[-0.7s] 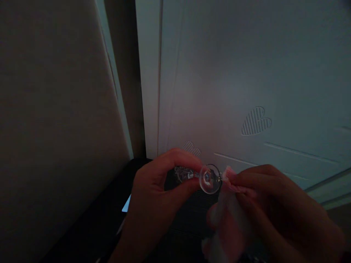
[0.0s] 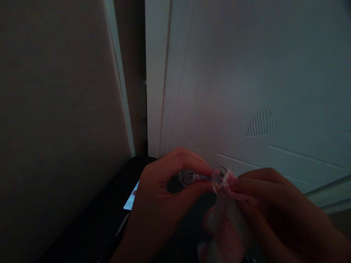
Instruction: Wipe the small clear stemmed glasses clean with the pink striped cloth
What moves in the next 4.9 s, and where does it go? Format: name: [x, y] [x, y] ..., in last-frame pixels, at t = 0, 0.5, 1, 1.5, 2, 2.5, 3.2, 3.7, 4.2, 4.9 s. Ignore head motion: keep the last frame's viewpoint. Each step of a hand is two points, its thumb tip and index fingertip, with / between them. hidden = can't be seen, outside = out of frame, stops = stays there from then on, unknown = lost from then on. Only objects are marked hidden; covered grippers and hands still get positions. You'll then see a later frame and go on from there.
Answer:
small clear stemmed glass: [204, 178] [206, 183] [201, 175] [204, 181] [211, 180] [201, 174] [214, 181] [215, 189] [216, 187] [215, 185]
pink and white striped cloth: [227, 224] [237, 224] [240, 228] [234, 230] [238, 229] [237, 226] [236, 219] [238, 214] [241, 215] [238, 212]
left hand: [215, 183]/[214, 181] [218, 189]/[221, 189] [210, 178]/[214, 152] [207, 170]/[215, 156] [218, 175]/[223, 160] [200, 163]/[200, 150] [218, 188]/[220, 178] [219, 196]/[230, 183] [216, 197]/[225, 186] [218, 190]/[221, 182]
right hand: [238, 202]/[228, 192] [239, 196]/[225, 186] [237, 195]/[227, 187] [231, 200]/[223, 190] [238, 204]/[225, 197] [236, 199]/[227, 189] [242, 195]/[239, 187] [241, 195]/[236, 186] [243, 194]/[238, 184] [243, 190]/[240, 183]

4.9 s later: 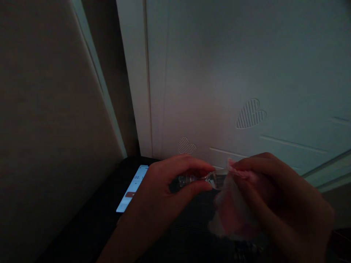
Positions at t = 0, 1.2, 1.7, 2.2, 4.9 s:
small clear stemmed glass: [210, 180] [211, 181] [203, 174] [203, 173] [219, 181]
pink and white striped cloth: [235, 206] hidden hidden [228, 215] hidden
left hand: [212, 184]/[216, 175] [209, 172]/[214, 164] [206, 180]/[209, 170] [207, 174]/[210, 171] [228, 202]/[224, 203]

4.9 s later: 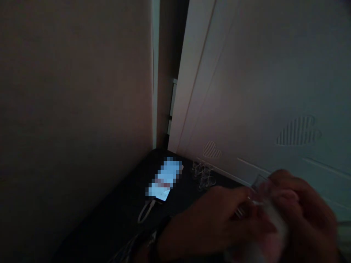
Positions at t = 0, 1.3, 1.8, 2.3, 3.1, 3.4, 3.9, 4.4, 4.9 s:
small clear stemmed glass: [255, 197] [215, 202] [213, 199] [213, 201] [212, 197] [213, 198] [213, 196] [212, 194] [210, 193]
pink and white striped cloth: hidden [220, 221] [215, 218] [213, 226] [214, 225] [214, 225] stops
left hand: [266, 221]/[256, 220] [215, 206]/[212, 207] [213, 202]/[210, 209] [216, 205]/[211, 208] [215, 202]/[213, 200] [214, 200]/[212, 203] [215, 201]/[213, 199] [213, 198]/[212, 195] [211, 197]/[210, 195]

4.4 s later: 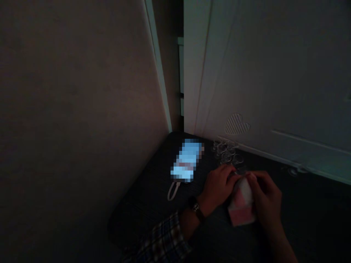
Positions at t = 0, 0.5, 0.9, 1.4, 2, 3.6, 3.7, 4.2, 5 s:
pink and white striped cloth: [242, 202] [241, 200] [242, 199] [244, 197] [244, 198] [247, 194] [246, 195] [245, 195] [243, 198]
left hand: [241, 176]/[238, 173] [238, 175]/[236, 173] [237, 174]/[235, 169] [236, 172]/[234, 166] [237, 173]/[235, 169] [239, 173]/[238, 170] [240, 174]/[237, 169] [238, 175]/[234, 169] [230, 170]/[228, 164]
right hand: [249, 176]/[248, 176] [246, 173]/[244, 172] [249, 172]/[247, 168] [251, 172]/[248, 168] [252, 172]/[249, 168] [258, 171]/[254, 167] [258, 171]/[254, 167] [256, 172]/[252, 167] [250, 172]/[246, 168]

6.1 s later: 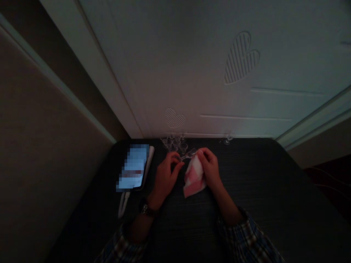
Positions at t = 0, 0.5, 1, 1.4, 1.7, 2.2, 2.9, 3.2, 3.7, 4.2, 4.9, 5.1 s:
left hand: [183, 162]/[181, 156] [183, 163]/[182, 159] [184, 161]/[181, 153] [186, 164]/[184, 158] [186, 163]/[185, 157] [186, 163]/[185, 156] [183, 164]/[184, 158] [182, 162]/[182, 158] [176, 157]/[180, 158] [175, 156]/[180, 158] [183, 162]/[184, 157] [186, 164]/[185, 158]
right hand: [198, 152]/[195, 150] [197, 153]/[195, 151] [198, 152]/[196, 149] [198, 152]/[196, 149] [198, 152]/[195, 149] [199, 151]/[196, 149] [197, 152]/[194, 151] [195, 153]/[193, 150] [193, 154]/[190, 153] stops

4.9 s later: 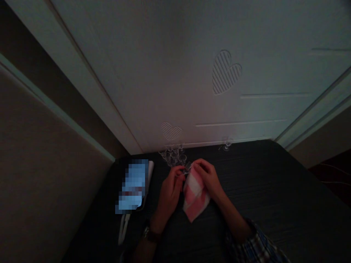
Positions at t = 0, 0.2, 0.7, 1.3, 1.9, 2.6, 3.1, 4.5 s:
small clear stemmed glass: [185, 171] [186, 173] [182, 175] [180, 172] [180, 173] [178, 175] [179, 176] [184, 179]
left hand: [184, 175]/[185, 170] [187, 177]/[186, 170] [186, 178]/[185, 171] [182, 176]/[181, 170] [183, 176]/[181, 168] [182, 175]/[180, 168] [183, 175]/[181, 168] [189, 178]/[187, 177]
right hand: [194, 165]/[191, 164] [193, 166]/[190, 166] [190, 170]/[188, 170] [192, 167]/[190, 167] [190, 170]/[187, 169] [189, 170]/[186, 166] [193, 166]/[192, 161] [196, 165]/[194, 162]

